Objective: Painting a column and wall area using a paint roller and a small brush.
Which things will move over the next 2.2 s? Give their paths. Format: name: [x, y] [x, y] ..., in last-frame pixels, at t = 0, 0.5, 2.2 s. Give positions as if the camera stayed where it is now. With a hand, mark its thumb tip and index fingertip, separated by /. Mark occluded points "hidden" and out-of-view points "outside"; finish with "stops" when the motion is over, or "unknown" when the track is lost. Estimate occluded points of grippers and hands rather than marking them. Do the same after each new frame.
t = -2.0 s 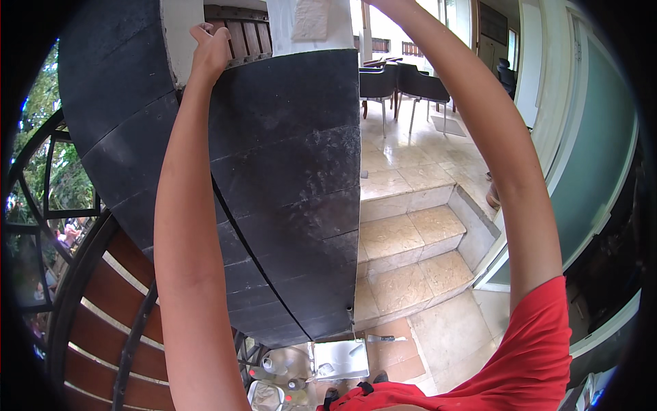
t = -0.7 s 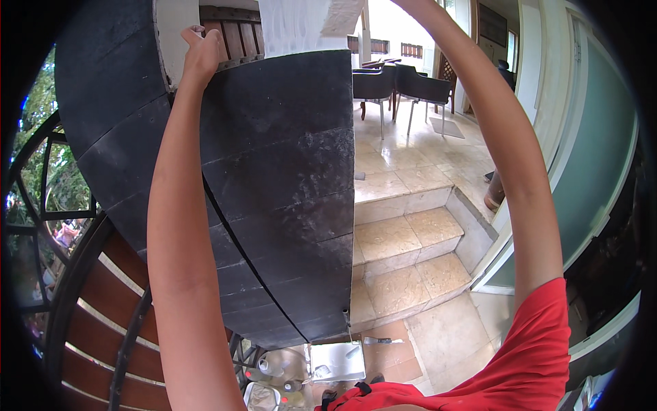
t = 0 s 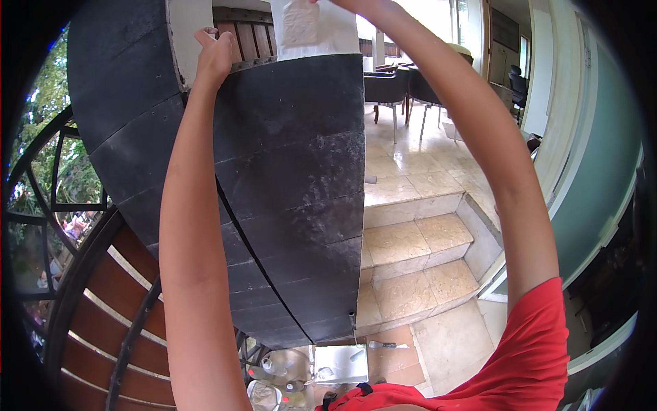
wide white paint brush: [301, 18] [283, 32] [436, 132]
right hand: outside outside [490, 117]/[485, 120]

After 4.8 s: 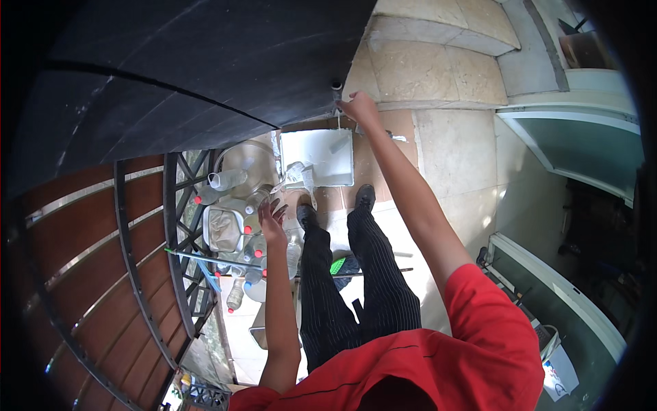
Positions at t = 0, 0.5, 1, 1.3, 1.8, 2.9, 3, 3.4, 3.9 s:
long-handled paint roller: [339, 118] [346, 141] [356, 160] [352, 177] [355, 186] [367, 193] [364, 195] [357, 221] [362, 227]
left hand: [265, 204]/[267, 199] [272, 240]/[273, 239] [275, 224]/[276, 222] [272, 224]/[274, 222] [282, 224]/[285, 222] [285, 218]/[292, 214] [279, 206]/[287, 202] [252, 195]/[261, 189] [234, 203]/[245, 196]
right hand: [339, 99]/[352, 97] [356, 139]/[362, 136] [377, 185]/[379, 187] [377, 212]/[383, 213] [381, 223]/[383, 220] [390, 216]/[394, 213] [391, 217]/[394, 217] [379, 242]/[388, 252] [386, 252]/[387, 254]

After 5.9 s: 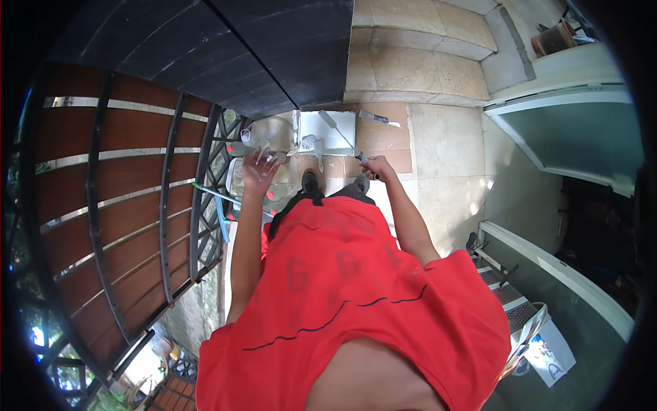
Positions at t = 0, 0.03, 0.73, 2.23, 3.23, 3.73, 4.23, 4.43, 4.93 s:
long-handled paint roller: [346, 141] [346, 140] [341, 148] [355, 152] [375, 147] [368, 152] stops
left hand: [250, 152]/[262, 147] [246, 156]/[259, 151] [233, 168]/[245, 162] [278, 143]/[292, 138] [273, 139]/[283, 141] stops
right hand: [359, 163]/[361, 167] [358, 163]/[360, 168] [353, 170]/[355, 174] [377, 177]/[376, 173] [418, 210]/[418, 193] [415, 216]/[416, 199] [410, 219]/[411, 202] [412, 221]/[412, 204] [415, 225]/[417, 207]

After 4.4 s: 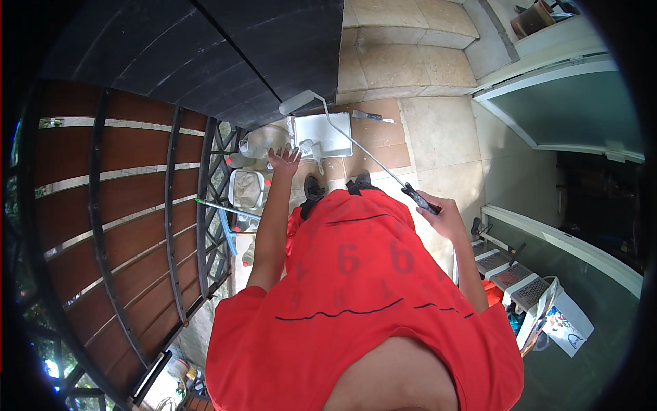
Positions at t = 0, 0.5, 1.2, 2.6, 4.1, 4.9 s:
long-handled paint roller: [366, 152] [369, 149] [371, 144] [339, 153] [374, 131] [358, 127]
left hand: [269, 149]/[280, 147] [271, 147]/[282, 146] [262, 122]/[274, 118] [265, 211]/[270, 207] [280, 83]/[301, 79] [252, 43]/[270, 24]
right hand: [421, 210]/[420, 194] [426, 214]/[425, 196] [441, 234]/[443, 215] [358, 180]/[360, 178] [431, 241]/[427, 224] [427, 250]/[421, 233]

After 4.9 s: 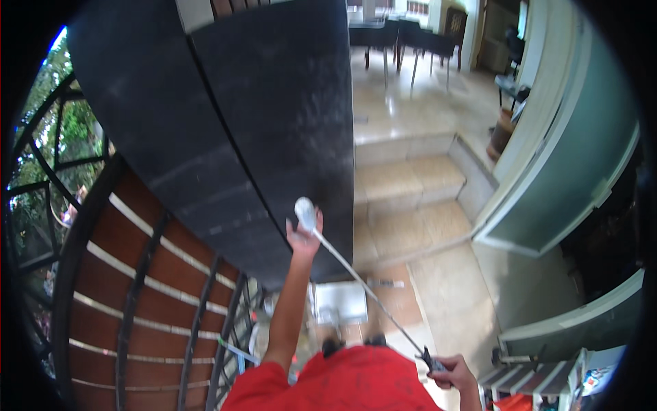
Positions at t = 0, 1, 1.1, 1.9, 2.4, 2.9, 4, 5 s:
long-handled paint roller: [368, 290] [393, 166] [392, 159] [413, 63] [378, 13] [349, 25] [339, 16] [343, 7]
left hand: [287, 218]/[301, 204] [265, 70]/[288, 45] [262, 65]/[285, 39] outside outside outside [276, 215]/[293, 197] [281, 264]/[294, 250]
right hand: [433, 376]/[427, 364] [459, 312]/[449, 283] [458, 308]/[449, 276] [466, 208]/[456, 170] [415, 125]/[414, 98] [380, 133]/[389, 107] [368, 124]/[379, 99] [368, 110]/[379, 84]

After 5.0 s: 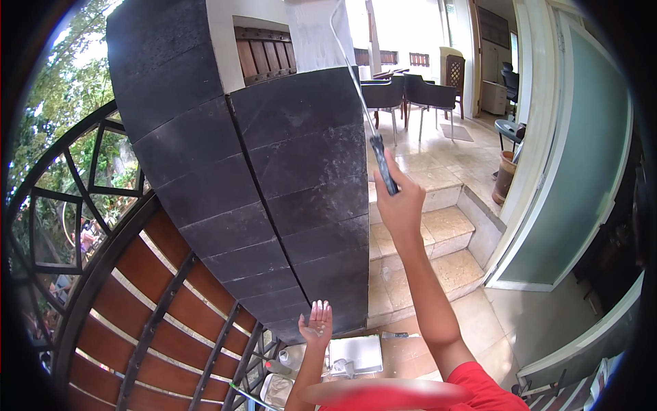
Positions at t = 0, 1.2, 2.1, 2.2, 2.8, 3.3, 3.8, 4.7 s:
long-handled paint roller: [356, 85] [352, 79] [355, 80] [358, 77] outside [348, 58] outside [407, 141]
left hand: [301, 315]/[314, 302] [292, 322]/[305, 310] [297, 323]/[311, 310] [297, 323]/[311, 310] [297, 322]/[310, 309] [299, 322]/[313, 311] [300, 328]/[313, 316] [299, 334]/[312, 324]
right hand: [380, 175]/[388, 153] [369, 169]/[378, 144] [374, 165]/[385, 161] [378, 163]/[389, 158] [346, 3]/[356, 2] [370, 145]/[382, 136] [338, 54]/[356, 53] [433, 263]/[444, 239]

